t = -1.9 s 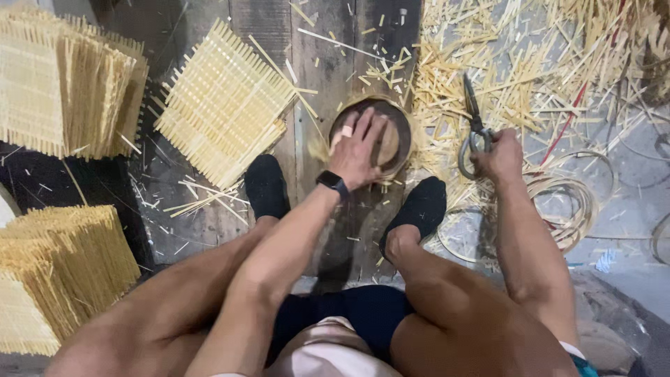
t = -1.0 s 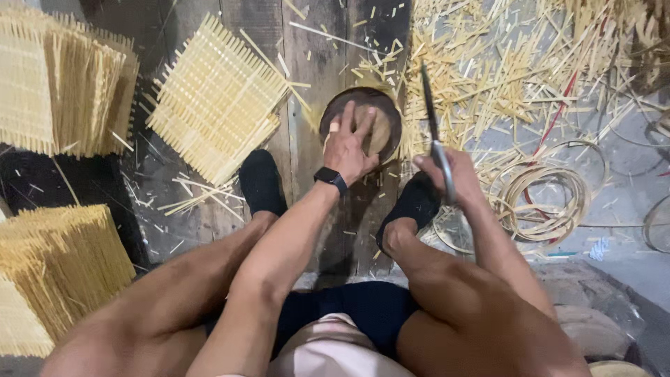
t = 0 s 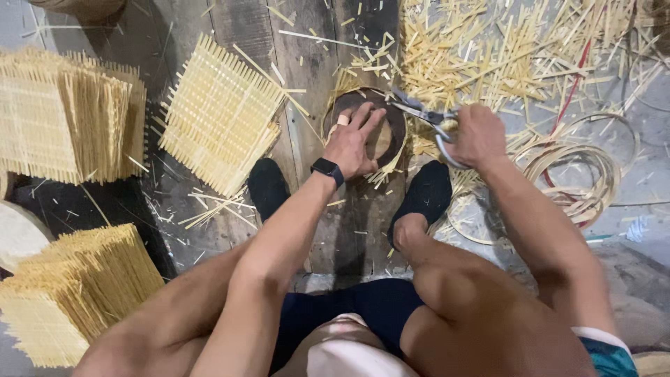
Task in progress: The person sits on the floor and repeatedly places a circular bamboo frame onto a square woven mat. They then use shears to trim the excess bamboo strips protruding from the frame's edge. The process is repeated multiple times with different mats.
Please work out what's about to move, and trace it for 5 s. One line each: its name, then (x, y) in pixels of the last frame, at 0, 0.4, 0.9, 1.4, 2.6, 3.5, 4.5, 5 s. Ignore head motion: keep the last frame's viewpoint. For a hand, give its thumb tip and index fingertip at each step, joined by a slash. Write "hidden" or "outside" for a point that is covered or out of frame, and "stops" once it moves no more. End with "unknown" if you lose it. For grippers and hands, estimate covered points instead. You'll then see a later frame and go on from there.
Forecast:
large metal shears: (433, 118) (433, 110) (423, 109) (420, 109) (422, 112) (427, 115) (486, 94) (486, 94)
round dark wooden mold: (368, 127) (367, 122) (370, 130) (371, 131) (367, 127) (369, 129) (379, 144) (374, 138)
round bamboo frame with woven mat: (368, 126) (367, 121) (370, 128) (370, 130) (367, 126) (368, 128) (378, 143) (373, 138)
left hand: (371, 168)/(384, 112) (388, 150)/(360, 99) (372, 168)/(384, 111) (380, 160)/(375, 105) (385, 151)/(369, 95) (367, 166)/(399, 123) (388, 103)/(388, 98) (341, 122)/(339, 122)
right hand: (441, 135)/(464, 121) (440, 130)/(466, 112) (435, 130)/(459, 110) (431, 132)/(457, 110) (426, 129)/(454, 110) (430, 132)/(461, 125) (407, 134)/(409, 134) (410, 140)/(414, 139)

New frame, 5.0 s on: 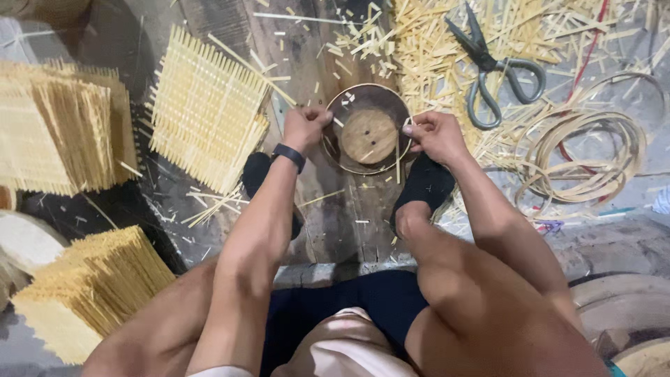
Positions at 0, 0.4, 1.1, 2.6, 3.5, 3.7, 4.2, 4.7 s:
round dark wooden mold: (366, 130) (368, 128) (360, 119) (377, 133) (342, 119) hidden hidden hidden
square woven bamboo mat: (208, 110) (208, 110) (208, 110) (208, 110) (227, 59) (348, 124) (344, 117) (349, 122)
left hand: (332, 114)/(329, 114) (332, 118)/(327, 116) (334, 146)/(332, 149) (353, 126)/(347, 122) (253, 131)/(247, 110) (334, 182)/(350, 164) (313, 126)/(306, 122) (290, 120)/(273, 111)
right hand: (406, 129)/(410, 126) (409, 124)/(412, 129) (424, 127)/(425, 123) (414, 128)/(390, 126) (403, 115)/(394, 114) (401, 116)/(400, 111) (388, 116)/(404, 106) (552, 108)/(563, 101)

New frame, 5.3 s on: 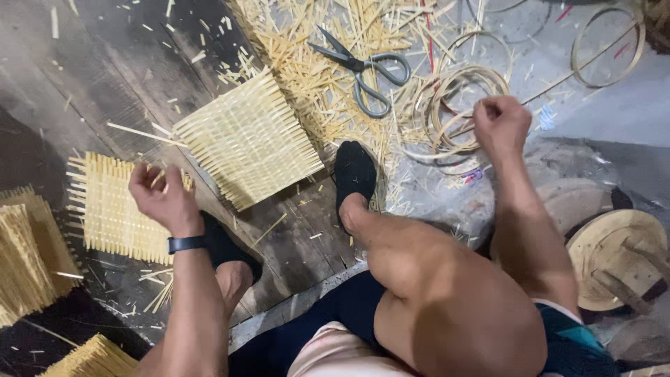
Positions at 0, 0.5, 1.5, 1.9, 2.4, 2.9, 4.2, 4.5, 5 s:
thin bamboo hoop: (469, 105) (317, 120) (308, 224) (262, 161) (270, 180) (254, 156) (264, 135) (267, 133) (269, 141)
left hand: (172, 167)/(142, 162) (237, 160)/(256, 128) (212, 151)/(261, 174) (156, 150)/(187, 163) (193, 137)/(203, 172) (169, 135)/(185, 160) (231, 153)/(222, 149) stops
right hand: (480, 103)/(483, 103) (357, 205)/(358, 190) (243, 188)/(257, 170) (311, 65)/(307, 103) (287, 104)/(333, 128) (306, 83)/(332, 124) (297, 108)/(299, 100) (299, 110)/(301, 102) (300, 116)/(303, 106)

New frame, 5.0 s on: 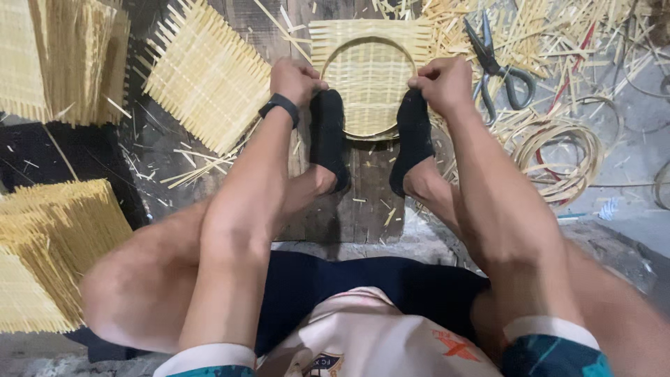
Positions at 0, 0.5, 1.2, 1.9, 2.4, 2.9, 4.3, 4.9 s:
large metal shears: (491, 67) (491, 67) (491, 67) (491, 67) (491, 67) (491, 67) (469, 110) (437, 100)
square woven bamboo mat: (370, 78) (377, 73) (365, 89) (364, 87) (395, 57) (371, 100) (371, 100) (377, 101)
thin bamboo hoop: (368, 88) (374, 86) (364, 93) (366, 88) (395, 56) (373, 100) stops
left hand: (321, 80)/(315, 75) (369, 35)/(367, 28) (361, 39)/(360, 38) (331, 58)/(326, 60) (372, 80)/(361, 35) (299, 122)/(292, 101) (352, 85)/(328, 56) (394, 129)/(372, 77)
right hand: (413, 81)/(420, 73) (342, 134)/(343, 93) (382, 40)/(375, 52) (370, 20)/(372, 13) (558, 130)/(568, 119) (349, 134)/(348, 77) (458, 130)/(476, 128) (437, 118)/(460, 108)

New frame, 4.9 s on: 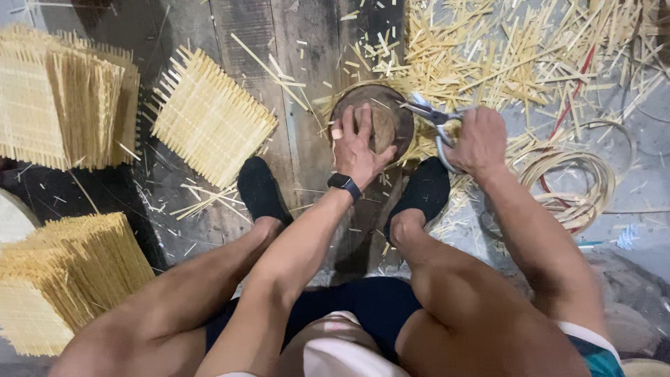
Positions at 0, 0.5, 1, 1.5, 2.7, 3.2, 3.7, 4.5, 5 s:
large metal shears: (439, 118) (431, 110) (434, 108) (439, 108) (425, 104) (432, 108) (438, 108) (499, 101) (505, 94)
left hand: (393, 150)/(366, 103) (378, 163)/(393, 109) (384, 156)/(380, 103) (381, 158)/(380, 103) (377, 162)/(389, 102) (379, 164)/(381, 103) (377, 161)/(382, 101) (388, 132)/(357, 101) (359, 97)/(361, 91)
right hand: (442, 135)/(467, 124) (439, 132)/(469, 116) (455, 120)/(473, 108) (455, 128)/(475, 115) (440, 122)/(463, 109) (449, 116)/(469, 114) (454, 123)/(472, 114) (486, 125)/(521, 113) (410, 115)/(413, 112)

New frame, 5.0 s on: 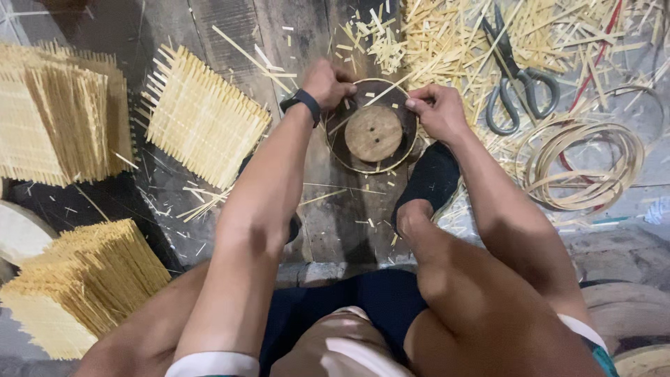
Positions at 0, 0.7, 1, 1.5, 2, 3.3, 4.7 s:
round dark wooden mold: (372, 126) (376, 126) (377, 126) (373, 113) (387, 113) (361, 110) (360, 105)
thin bamboo hoop: (372, 126) (376, 127) (377, 127) (372, 114) (382, 112) hidden hidden
square woven bamboo mat: (206, 116) (206, 116) (206, 116) (206, 116) (206, 116) (206, 116) (207, 101)
left hand: (352, 88)/(354, 81) (337, 134)/(335, 138) (339, 136)/(337, 142) (355, 153)/(354, 155) (367, 144)/(354, 115) (302, 120)/(289, 105) (186, 139)/(188, 143)
right hand: (409, 102)/(412, 98) (416, 131)/(419, 132) (416, 128)/(421, 128) (413, 125)/(418, 124) (385, 135)/(401, 112) (394, 116)/(388, 114) (397, 126)/(391, 135)

